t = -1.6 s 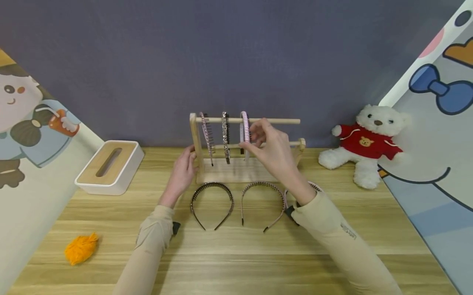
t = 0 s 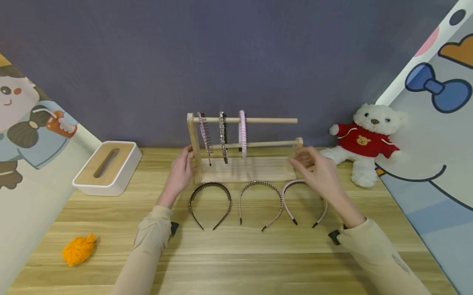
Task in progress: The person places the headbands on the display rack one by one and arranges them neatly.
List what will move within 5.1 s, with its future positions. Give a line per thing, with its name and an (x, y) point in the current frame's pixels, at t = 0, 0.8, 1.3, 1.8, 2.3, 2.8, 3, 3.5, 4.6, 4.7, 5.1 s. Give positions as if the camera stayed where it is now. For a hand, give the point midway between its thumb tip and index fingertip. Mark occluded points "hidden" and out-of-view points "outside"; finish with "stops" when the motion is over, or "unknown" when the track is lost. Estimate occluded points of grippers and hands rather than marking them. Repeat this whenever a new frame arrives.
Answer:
light pink toothed headband: (305, 199) (305, 199) (305, 199) (304, 199) (304, 199) (306, 199) (306, 199) (306, 197) (318, 171) (318, 170) (318, 158)
right hand: (296, 158) (315, 177) (324, 189) (325, 193) (325, 196) (327, 198) (327, 199) (329, 195) (342, 167) (342, 166) (343, 155)

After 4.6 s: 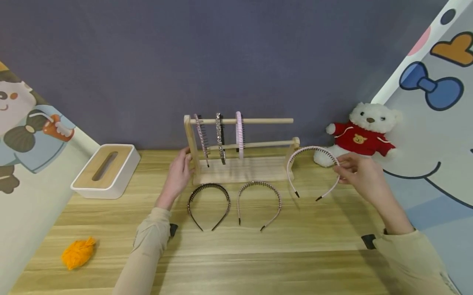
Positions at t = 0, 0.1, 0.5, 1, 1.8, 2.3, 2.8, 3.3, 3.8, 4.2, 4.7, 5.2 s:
light pink toothed headband: (313, 170) (314, 168) (313, 157) (309, 147) (301, 134) (292, 127) (281, 121) (271, 117) (260, 123) (258, 129) (257, 133) (256, 135)
right hand: (339, 166) (339, 165) (340, 154) (335, 145) (325, 132) (314, 126) (301, 121) (288, 120) (271, 129) (265, 138) (262, 142) (265, 143)

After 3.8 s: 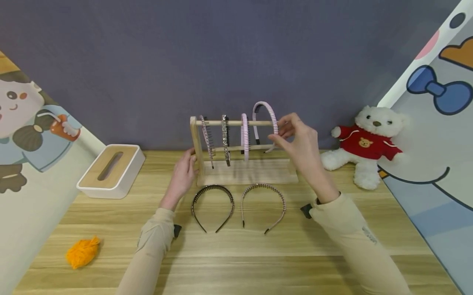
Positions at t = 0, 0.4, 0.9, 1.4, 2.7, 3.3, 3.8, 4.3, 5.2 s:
light pink toothed headband: (265, 125) (263, 131) (262, 135) stops
right hand: (277, 131) (271, 140) (267, 144) (270, 145) (280, 182) (282, 193) (281, 197) (281, 198) (286, 190)

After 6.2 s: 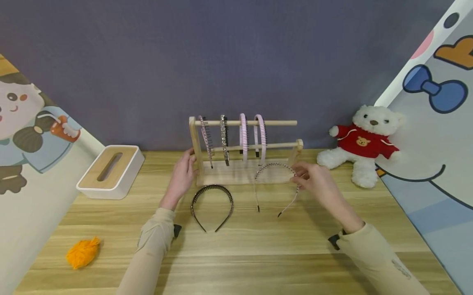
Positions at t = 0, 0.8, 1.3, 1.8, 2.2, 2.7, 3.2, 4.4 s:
thin mauve beaded headband: (277, 187) (290, 174) (299, 163) (302, 151) (302, 140) (292, 130) (281, 121) (274, 139)
right hand: (294, 175) (309, 164) (318, 154) (322, 143) (321, 133) (308, 121) (295, 112) (279, 132)

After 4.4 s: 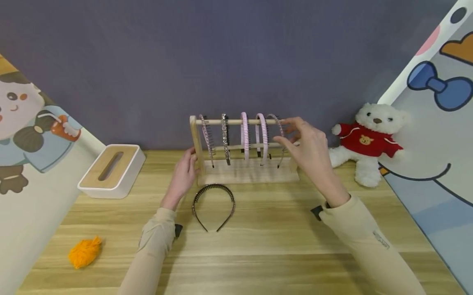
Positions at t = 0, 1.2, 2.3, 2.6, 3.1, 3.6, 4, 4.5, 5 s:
black headband with pink rhinestones: (214, 205) (214, 205) (213, 205) (213, 205) (213, 205) (219, 203) (224, 201) (235, 196) (247, 193)
right hand: (281, 130) (241, 186) (225, 198) (225, 197) (229, 198) (233, 194) (239, 191) (251, 186) (263, 179)

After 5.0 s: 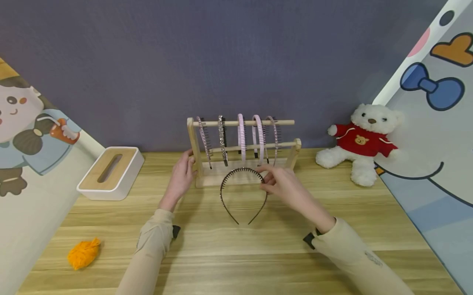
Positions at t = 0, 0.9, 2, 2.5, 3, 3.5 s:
black headband with pink rhinestones: (244, 193) (268, 186) (321, 142) (320, 126) (297, 120) (285, 121)
right hand: (260, 179) (286, 173) (348, 138) (335, 123) (307, 117) (294, 122)

